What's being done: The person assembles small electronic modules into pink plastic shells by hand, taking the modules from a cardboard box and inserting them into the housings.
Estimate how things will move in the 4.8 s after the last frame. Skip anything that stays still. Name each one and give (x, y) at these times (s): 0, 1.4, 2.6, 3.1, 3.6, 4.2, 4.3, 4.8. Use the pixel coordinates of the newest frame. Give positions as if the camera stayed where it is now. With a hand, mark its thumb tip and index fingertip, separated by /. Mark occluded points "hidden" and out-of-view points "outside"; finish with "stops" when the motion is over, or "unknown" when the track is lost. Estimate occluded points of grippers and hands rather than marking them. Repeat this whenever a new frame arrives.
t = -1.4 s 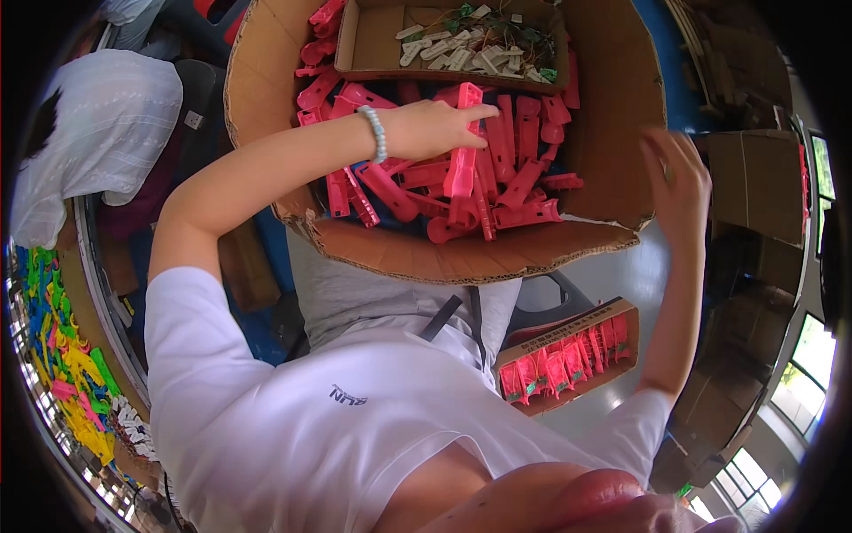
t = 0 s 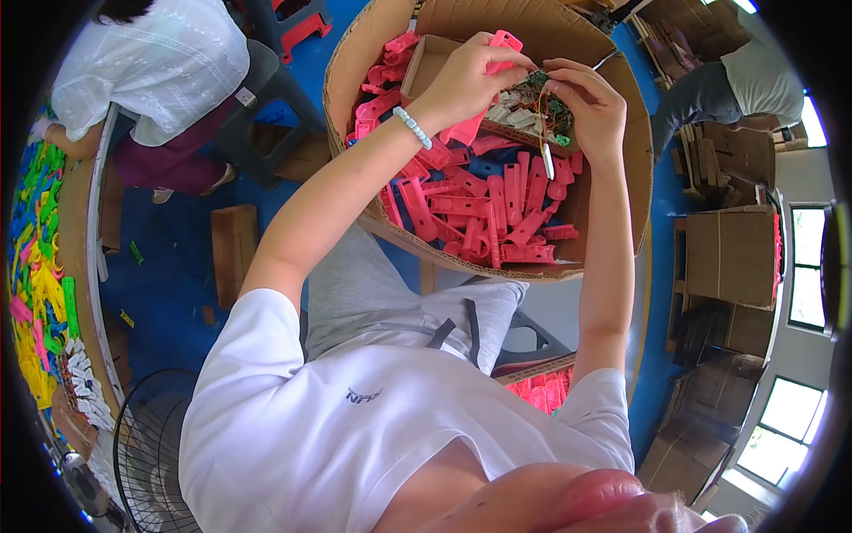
pink plastic shell: (483, 88) (516, 73) (521, 78) (521, 72) (515, 74) (493, 57) (487, 69) (531, 98)
green circuit board with wires and white tab: (537, 81) (508, 88) (513, 94) (514, 91) (509, 84) (497, 79) (490, 89) (496, 107)
left hand: (525, 73)/(526, 63) (505, 72)/(519, 64) (507, 79)/(524, 75) (506, 75)/(525, 68) (510, 58)/(514, 33) (501, 59)/(502, 34) (495, 62)/(500, 42) (524, 93)/(528, 93)
right hand: (553, 84)/(551, 69) (523, 90)/(522, 86) (530, 93)/(534, 88) (532, 91)/(535, 83) (533, 86)/(533, 82) (519, 109)/(519, 104) (552, 94)/(554, 88) (560, 85)/(555, 77)

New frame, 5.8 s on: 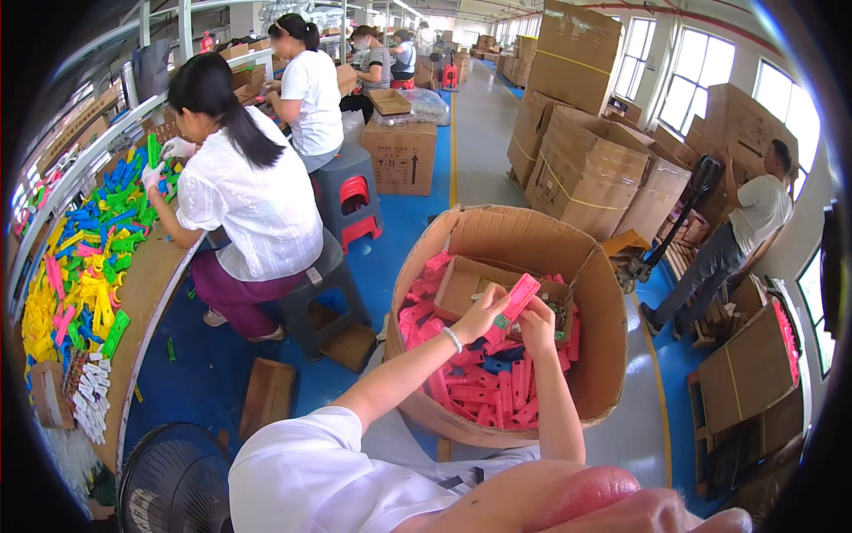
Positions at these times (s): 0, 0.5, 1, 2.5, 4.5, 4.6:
pink plastic shell: (513, 306) (531, 301) (502, 332) outside hidden hidden
green circuit board with wires and white tab: (502, 321) (495, 336) (490, 349) hidden hidden hidden
left hand: (508, 299)/(510, 299) (518, 309)/(513, 299) (500, 328)/(501, 335) (497, 507)/(508, 506) (514, 326)/(515, 320) (510, 319)/(509, 305)
right hand: (522, 306)/(520, 294) (527, 304)/(534, 294) (502, 331)/(501, 328) outside (637, 514)/(648, 483) (636, 488)/(645, 459)

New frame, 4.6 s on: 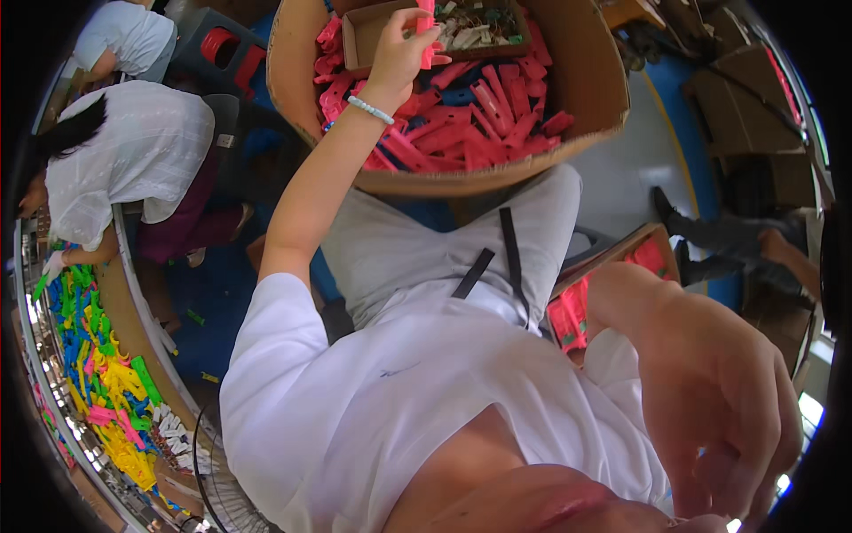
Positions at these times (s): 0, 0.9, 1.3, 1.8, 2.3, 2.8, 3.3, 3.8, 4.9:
pink plastic shell: (426, 27) (390, 30) outside outside outside outside outside (456, 13) outside
green circuit board with wires and white tab: hidden hidden outside outside (441, 1) outside (443, 2) outside (445, 7)
left hand: (438, 34)/(429, 21) (404, 31)/(397, 18) outside outside outside outside outside (438, 3)/outside (432, 4)/outside
right hand: (746, 289)/(754, 228) (524, 10)/(523, 6) outside outside outside outside outside outside outside

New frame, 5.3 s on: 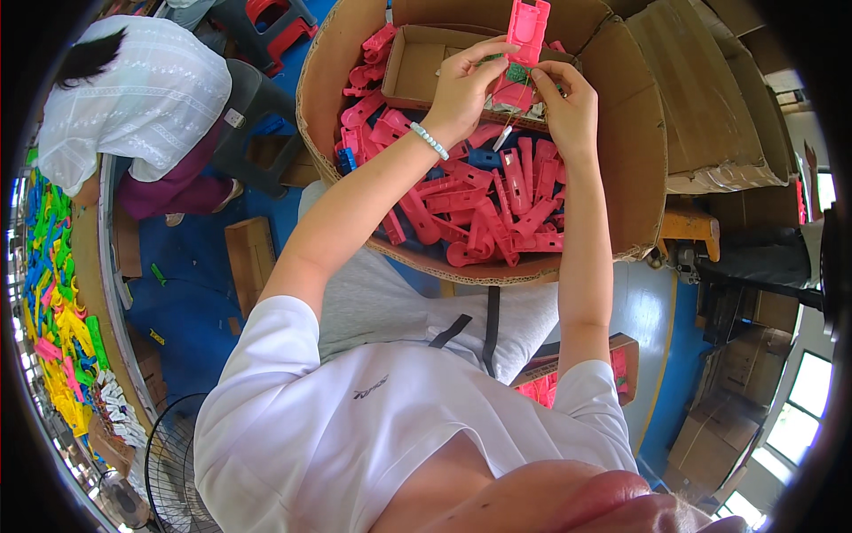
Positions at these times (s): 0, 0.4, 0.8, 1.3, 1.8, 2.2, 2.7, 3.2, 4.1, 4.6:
pink plastic shell: (522, 53) (521, 54) (519, 54) (501, 39) (497, 47) (524, 81) (525, 89) (530, 92) (570, 94) (654, 377)
green circuit board with wires and white tab: (518, 73) (514, 77) (512, 74) (502, 61) (508, 83) (512, 101) (513, 110) (516, 107) hidden hidden
left hand: (506, 62)/(518, 47) (510, 68)/(517, 51) (506, 61)/(512, 50) (498, 50)/(492, 18) (505, 66)/(503, 32) (520, 64)/(535, 79) (526, 78)/(534, 94) (523, 70)/(545, 89) (543, 95)/(540, 80) (584, 172)/(600, 158)
right hand: (536, 72)/(535, 68) (532, 73)/(534, 66) (530, 70)/(532, 60) (521, 78)/(514, 79) (504, 113)/(502, 109) (585, 67)/(588, 60) (567, 66)/(567, 55) (569, 68)/(572, 48) (563, 89)/(567, 74) (668, 378)/(680, 373)

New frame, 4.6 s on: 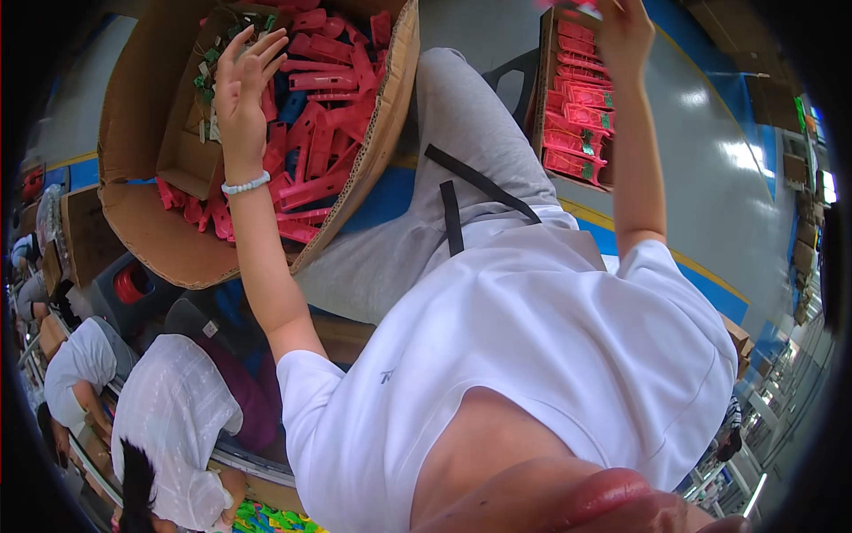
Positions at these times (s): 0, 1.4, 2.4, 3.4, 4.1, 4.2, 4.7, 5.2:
pink plastic shell: hidden (300, 72) (165, 138) (164, 110) (162, 103) (161, 104) (168, 104) (162, 117)
green circuit board with wires and white tab: hidden hidden (173, 95) (176, 106) (175, 108) (175, 109) (179, 111) (171, 113)
left hand: (250, 56)/(254, 28) (301, 59)/(309, 63) (170, 111)/(170, 112) (148, 133)/(163, 106) (151, 120)/(146, 107) (153, 121)/(146, 108) (159, 123)/(152, 110) (150, 130)/(146, 113)
right hand: outside outside (180, 47)/(179, 55) (176, 93)/(167, 98) (174, 91)/(170, 83) (173, 92)/(170, 83) (179, 97)/(172, 91) (200, 89)/(190, 88)

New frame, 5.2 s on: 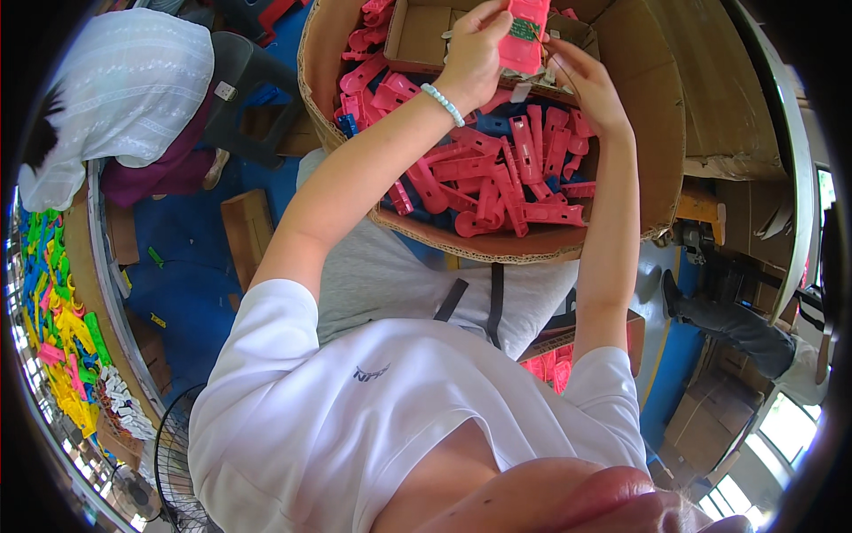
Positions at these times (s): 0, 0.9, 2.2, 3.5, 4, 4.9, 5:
pink plastic shell: (526, 24) (538, 72) (555, 58) (580, 388) (612, 336) hidden hidden
green circuit board with wires and white tab: (524, 29) (529, 83) (537, 80) hidden hidden hidden hidden
left hand: (516, 12)/(530, 2) (541, 45)/(553, 65) (547, 36)/(557, 54) (554, 386)/(575, 366) (549, 245)/(564, 240) (540, 160)/(543, 154) (541, 161)/(544, 156)
right hand: (548, 61)/(543, 43) (589, 37)/(588, 28) (561, 46)/(556, 33) (576, 391)/(593, 378) (606, 349)/(608, 344) (698, 230)/(711, 219) (674, 210)/(692, 198)

